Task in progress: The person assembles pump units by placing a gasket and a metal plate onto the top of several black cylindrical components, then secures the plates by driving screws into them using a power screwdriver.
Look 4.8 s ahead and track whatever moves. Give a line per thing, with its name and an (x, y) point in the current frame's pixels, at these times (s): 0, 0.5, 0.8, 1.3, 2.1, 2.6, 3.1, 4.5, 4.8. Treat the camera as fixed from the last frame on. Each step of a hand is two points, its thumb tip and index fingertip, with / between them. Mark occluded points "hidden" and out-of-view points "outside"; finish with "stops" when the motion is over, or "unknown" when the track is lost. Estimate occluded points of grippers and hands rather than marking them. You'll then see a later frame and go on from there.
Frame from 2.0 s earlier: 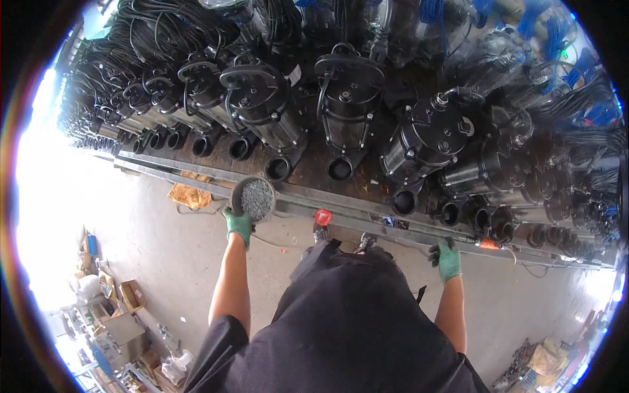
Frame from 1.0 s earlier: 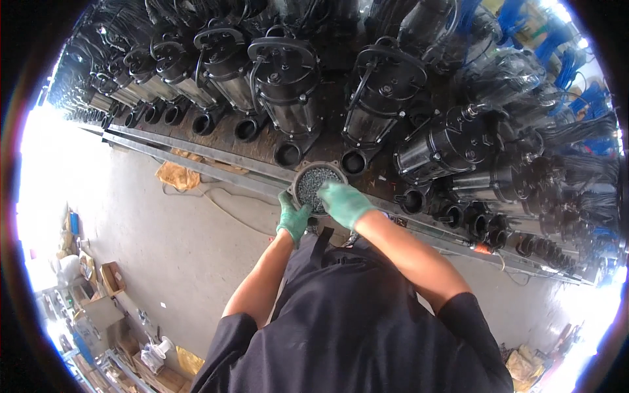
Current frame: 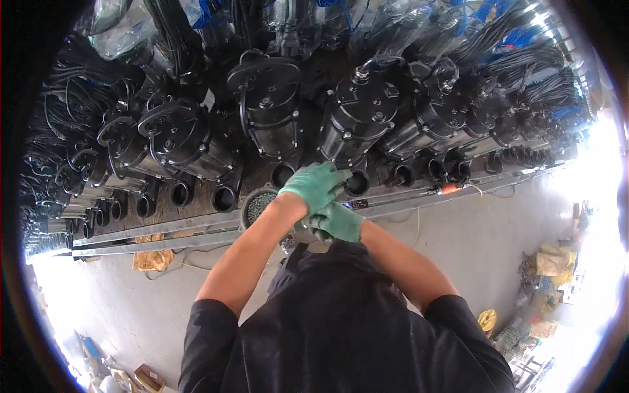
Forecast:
black curved pump handle: hidden (339, 203) (260, 203) (232, 236) (286, 219) (297, 227) (308, 221) (313, 245) (315, 248)
left hand: (339, 189)/(345, 174) (336, 193)/(341, 183) (265, 205)/(259, 198) (226, 263)/(227, 242) (273, 231)/(285, 229) (295, 228)/(308, 216) (280, 240)/(303, 224) (262, 240)/(303, 233) (267, 254)/(292, 242)
right hand: (310, 223)/(309, 226) (356, 210)/(349, 214) (338, 208)/(333, 211) (290, 208)/(286, 210) (310, 206)/(304, 206) (305, 221)/(304, 216) (334, 208)/(323, 202) (362, 224)/(354, 219) (360, 226)/(356, 220)

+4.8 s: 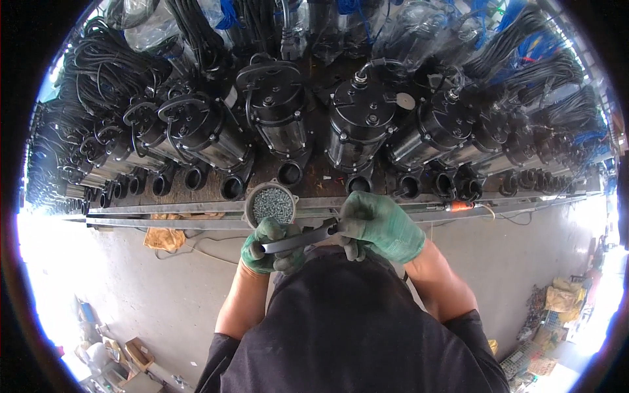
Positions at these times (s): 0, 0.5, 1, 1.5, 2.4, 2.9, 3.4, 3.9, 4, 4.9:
black curved pump handle: (299, 239) (356, 220) (427, 209) (453, 165) (293, 218) (303, 209) (294, 216) (297, 212) (291, 216) (394, 175)
coiled black power cable: hidden (509, 42) (509, 42) (509, 42) (545, 30) outside outside outside outside outside
left hand: (256, 238)/(280, 231) (318, 209)/(349, 201) (365, 71)/(370, 57) (443, 151)/(435, 126) (273, 221)/(282, 228) (281, 217)/(287, 224) (269, 225)/(278, 233) (270, 220)/(279, 225) (267, 222)/(277, 226) (376, 173)/(371, 157)
right hand: (343, 223)/(343, 219) (360, 236)/(348, 205) (430, 225)/(421, 193) (457, 163)/(449, 163) (522, 28)/(542, 30) outside outside outside outside (391, 193)/(384, 160)

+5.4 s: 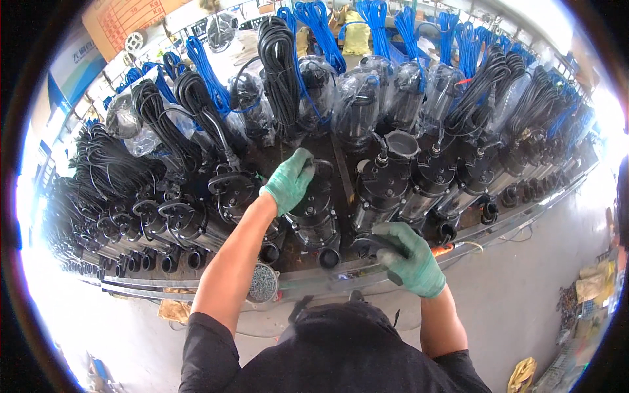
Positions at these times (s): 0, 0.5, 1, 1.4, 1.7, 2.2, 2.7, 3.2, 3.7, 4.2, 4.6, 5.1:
black curved pump handle: (378, 243) (377, 228) (378, 216) (372, 198) (357, 171) (302, 163) (294, 169) (290, 168) (292, 147) (294, 184) (291, 183) (297, 177)
left hand: (313, 170)/(312, 161) (315, 163)/(318, 154) (324, 187)/(322, 180) (318, 178)/(315, 165) (303, 186)/(294, 168) (293, 189)/(288, 186) (296, 198)/(286, 196) (297, 203)/(289, 187) (302, 198)/(292, 181) (304, 200)/(294, 180) (295, 190)/(294, 177) (287, 199)/(281, 178)
right hand: (382, 254)/(379, 230) (385, 238)/(382, 218) (390, 228)/(387, 211) (385, 208)/(382, 192) (370, 180)/(368, 163) (290, 175)/(290, 165) (280, 178)/(291, 168) (279, 178)/(290, 169) (299, 139)/(296, 140) (293, 174)/(292, 175) (292, 175)/(292, 172) (485, 221)/(484, 219)

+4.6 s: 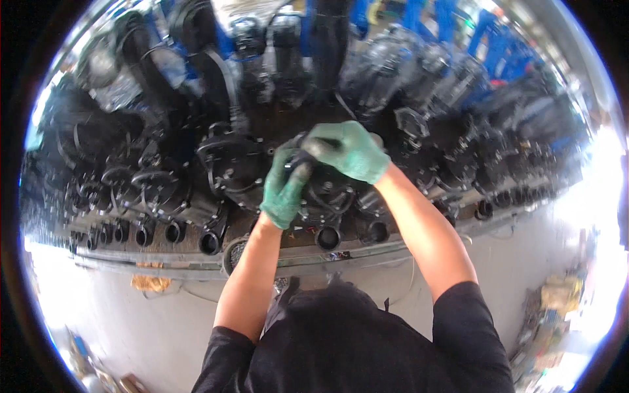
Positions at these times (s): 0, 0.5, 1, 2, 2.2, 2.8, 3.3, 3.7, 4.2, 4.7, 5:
black curved pump handle: (303, 157) (306, 148) (316, 152) (320, 162) (315, 160) (315, 162) (313, 163) (313, 165) (314, 163) (325, 159) (330, 159)
orange pneumatic screwdriver: hidden (434, 239) (430, 243) (242, 102) (248, 98) (237, 106) (220, 114) (234, 113) (263, 107) (428, 97) (468, 130)
yellowish air hose: hidden hidden hidden hidden (429, 3) outside outside outside outside (525, 54) (546, 94)
left hand: (307, 166)/(306, 149) (291, 174)/(286, 148) (303, 167)/(297, 143) (322, 173)/(318, 155) (320, 172)/(317, 155) (321, 172)/(317, 151) (320, 174)/(317, 149) (321, 175)/(317, 148) (321, 177)/(317, 157) (311, 172)/(313, 152) (329, 173)/(343, 134)
right hand: (308, 148)/(307, 143) (484, 218)/(483, 216) (422, 232)/(429, 237) (379, 89)/(394, 62) (343, 85)/(355, 64) (307, 100)/(311, 81) (270, 119)/(275, 83) (266, 123)/(275, 90) (277, 114)/(278, 93) (447, 104)/(453, 77) (449, 120)/(457, 95)

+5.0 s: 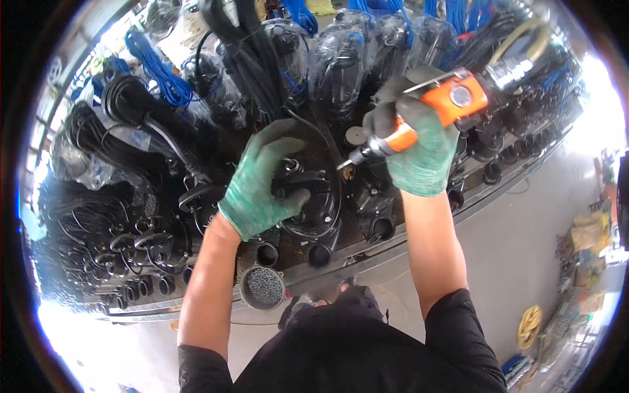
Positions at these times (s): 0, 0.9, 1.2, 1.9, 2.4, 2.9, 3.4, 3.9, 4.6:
black curved pump handle: (300, 180) (311, 184) (311, 186) (312, 188) (308, 188) (309, 189) (311, 189) hidden hidden
orange pneumatic screwdriver: (432, 111) (395, 105) (389, 102) (383, 110) (415, 132) (425, 139) (423, 137) (285, 111) (258, 115)
yellowish air hose: (521, 34) (452, 132) (452, 133) (436, 170) (436, 187) (437, 199) (439, 195) (380, 103) (291, 29)
left hand: (303, 193)/(305, 150) (316, 197)/(311, 175) (315, 198)/(313, 171) (312, 197)/(315, 173) (314, 197)/(316, 175) (314, 197)/(315, 176) (315, 197)/(318, 176) (304, 179)/(308, 150) (301, 175)/(303, 145)
right hand: (408, 104)/(411, 69) (369, 108)/(372, 78) (360, 106)/(359, 93) (352, 114)/(357, 90) (402, 120)/(405, 105) (412, 127)/(415, 110) (406, 127)/(412, 106) (290, 156)/(282, 108) (265, 163)/(262, 114)

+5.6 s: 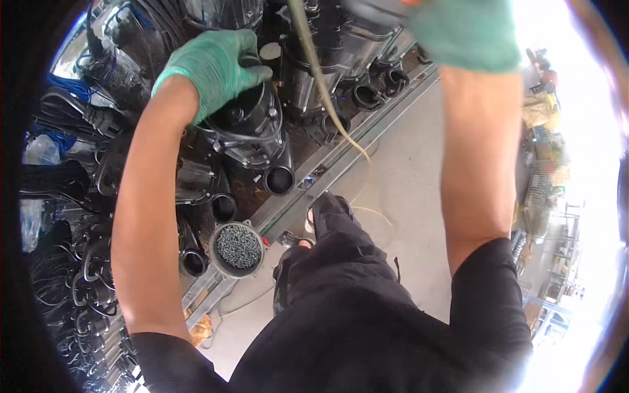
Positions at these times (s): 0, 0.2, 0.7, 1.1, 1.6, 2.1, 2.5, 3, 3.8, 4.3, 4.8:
orange pneumatic screwdriver: (413, 8) (521, 87) (584, 135) (507, 85) (444, 127) (426, 159) (393, 184) (385, 151) (341, 209) (343, 186) (362, 73)
yellowish air hose: (319, 84) (326, 90) (250, 115) (286, 137) (317, 230) (326, 270) (308, 294) (307, 273) (220, 314) (189, 284) (91, 158)
left hand: (266, 72)/(249, 55) (263, 71)/(248, 51) (241, 59)/(245, 7) (318, 242)/(311, 236) (257, 389)/(248, 383) (351, 367)/(347, 367) (381, 354)/(378, 355) (381, 344)/(377, 344) (279, 334)/(279, 335) (256, 301)/(241, 275) outside
right hand: outside (525, 77)/(494, 30) (558, 141)/(555, 104) (495, 108)/(488, 100) (458, 138)/(442, 134) (439, 174)/(423, 170) (413, 184)/(391, 193) (407, 157)/(381, 163) (378, 213)/(350, 220) (381, 204)/(341, 207) (392, 102)/(340, 87)

